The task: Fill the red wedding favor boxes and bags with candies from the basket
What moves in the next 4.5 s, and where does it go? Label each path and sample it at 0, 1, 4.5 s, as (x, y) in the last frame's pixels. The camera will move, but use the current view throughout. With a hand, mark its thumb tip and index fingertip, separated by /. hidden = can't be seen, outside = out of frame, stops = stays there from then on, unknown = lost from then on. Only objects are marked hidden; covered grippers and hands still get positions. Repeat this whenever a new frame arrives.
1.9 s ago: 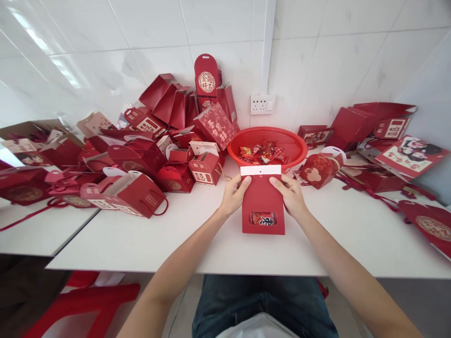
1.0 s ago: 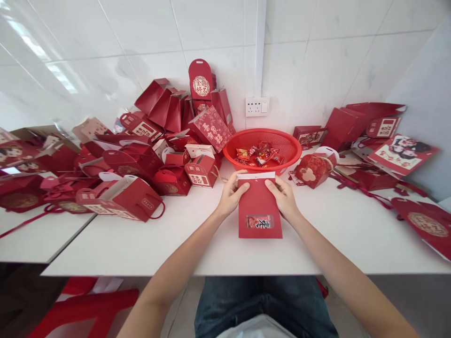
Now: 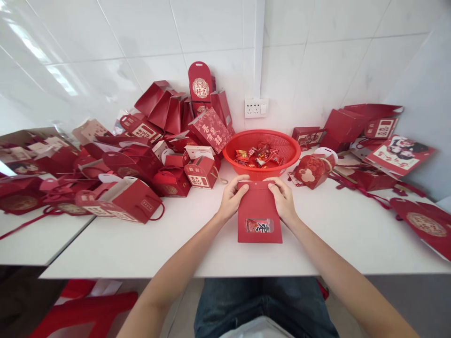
red favor bag with window: (259, 212) (259, 202) (100, 191)
left hand: (249, 184)/(249, 180) (251, 187)/(254, 188) (283, 210)/(289, 212)

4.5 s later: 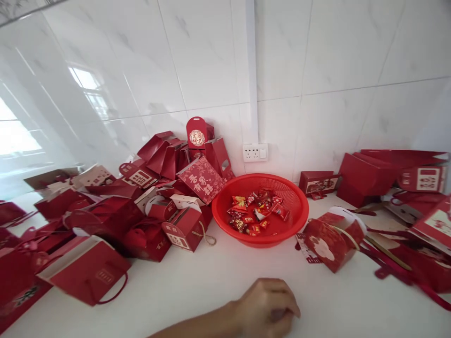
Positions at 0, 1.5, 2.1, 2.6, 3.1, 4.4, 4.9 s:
red favor bag with couple picture: (438, 225) (438, 225) (438, 225) outside hidden (249, 286) (246, 286)
left hand: (291, 319)/(302, 325) (290, 288)/(290, 295) (295, 307)/(300, 312) (290, 307)/(301, 319) (290, 306)/(300, 317) (239, 239)/(245, 234) (237, 216)/(246, 217)

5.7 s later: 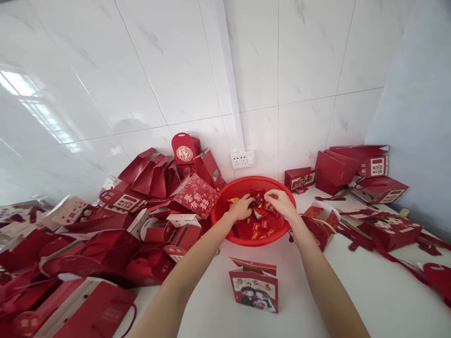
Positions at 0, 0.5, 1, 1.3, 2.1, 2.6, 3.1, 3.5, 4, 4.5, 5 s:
bunch of red candy packets: hidden (266, 204) (270, 203) (269, 204) (273, 197) (266, 197) (265, 200) (267, 203) (268, 201) (272, 199) (274, 197)
left hand: (252, 210)/(256, 202) (257, 218)/(260, 209) (248, 215)/(251, 207) (251, 212)/(251, 205) (266, 214)/(267, 207) (260, 193)/(259, 193) (265, 200)/(262, 191) (259, 192)/(256, 191) (260, 204)/(264, 199) (252, 204)/(249, 202) (263, 202)/(259, 204)
right hand: (264, 197)/(264, 198) (268, 194)/(267, 192) (269, 194)/(268, 192) (269, 194)/(268, 192) (273, 189)/(275, 187) (268, 193)/(270, 189) (264, 195)/(268, 194) (264, 196)/(267, 194) (259, 200)/(268, 199) (265, 187)/(269, 194) (267, 184)/(267, 192)

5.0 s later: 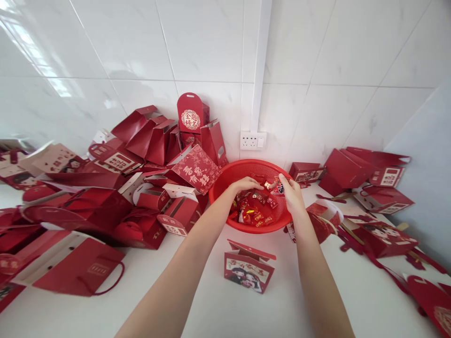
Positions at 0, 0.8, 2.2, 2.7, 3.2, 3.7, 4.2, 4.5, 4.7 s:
left hand: (264, 189)/(259, 190) (253, 183)/(249, 181) (252, 205)/(247, 203) (254, 217)/(253, 208) (254, 202)/(251, 199) (252, 180)/(250, 181) (258, 183)/(254, 187) (253, 199)/(254, 198) (237, 215)/(242, 212)
right hand: (277, 172)/(273, 180) (280, 177)/(283, 176) (277, 177)/(281, 176) stops

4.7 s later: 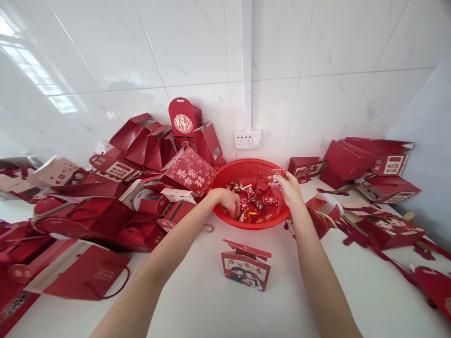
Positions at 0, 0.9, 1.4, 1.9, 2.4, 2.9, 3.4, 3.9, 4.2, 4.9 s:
bunch of red candy packets: (276, 179) (276, 180) (276, 180) (275, 179) (268, 183) (263, 187) (265, 180) (266, 186) (296, 209) (289, 224)
small orange-red candy: hidden hidden hidden hidden hidden hidden (246, 186) (228, 205) (219, 235) (241, 243)
left hand: (235, 215)/(240, 212) (227, 208)/(235, 210) (253, 224)/(248, 218) (256, 201)/(256, 192) (258, 197)/(256, 185) (259, 192)/(256, 187) (261, 191)/(259, 184) (229, 203)/(237, 182) (231, 248)/(236, 226) (249, 255)/(256, 251)
right hand: (271, 175)/(274, 173) (271, 176)/(273, 174) (270, 176)/(272, 174) (270, 174)/(271, 173) (265, 180)/(266, 178) (262, 186)/(261, 182) (267, 177)/(265, 174) (274, 183)/(274, 175) (303, 207)/(299, 170) (300, 223)/(293, 199)

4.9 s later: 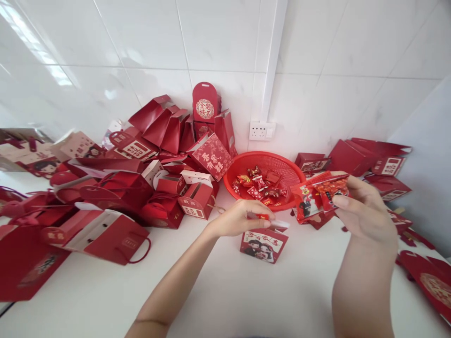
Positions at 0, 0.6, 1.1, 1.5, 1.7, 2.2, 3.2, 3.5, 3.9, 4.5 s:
red favor bag with couple picture: (264, 242) (261, 241) (263, 234) (262, 232) (261, 233) (260, 233) (260, 233) (260, 233) (263, 233) (263, 230)
bunch of red candy packets: (319, 196) (313, 195) (298, 195) (271, 198) (267, 206) (261, 212) (262, 213) (262, 213) (265, 212) (273, 206)
left hand: (273, 226)/(277, 224) (263, 226)/(262, 225) (261, 225)/(267, 212) (260, 232)/(267, 209) (259, 232)/(267, 207) (258, 231)/(267, 206) (257, 230)/(268, 202) (258, 229)/(268, 203) (260, 226)/(269, 202) (260, 222)/(268, 200)
right hand: (331, 194)/(323, 177) (319, 192)/(315, 178) (303, 190)/(294, 175) (275, 200)/(266, 188) (267, 210)/(256, 200) (265, 215)/(249, 200) (265, 216)/(260, 213) (266, 217)/(260, 214) (268, 216)/(261, 212) (273, 210)/(267, 204)

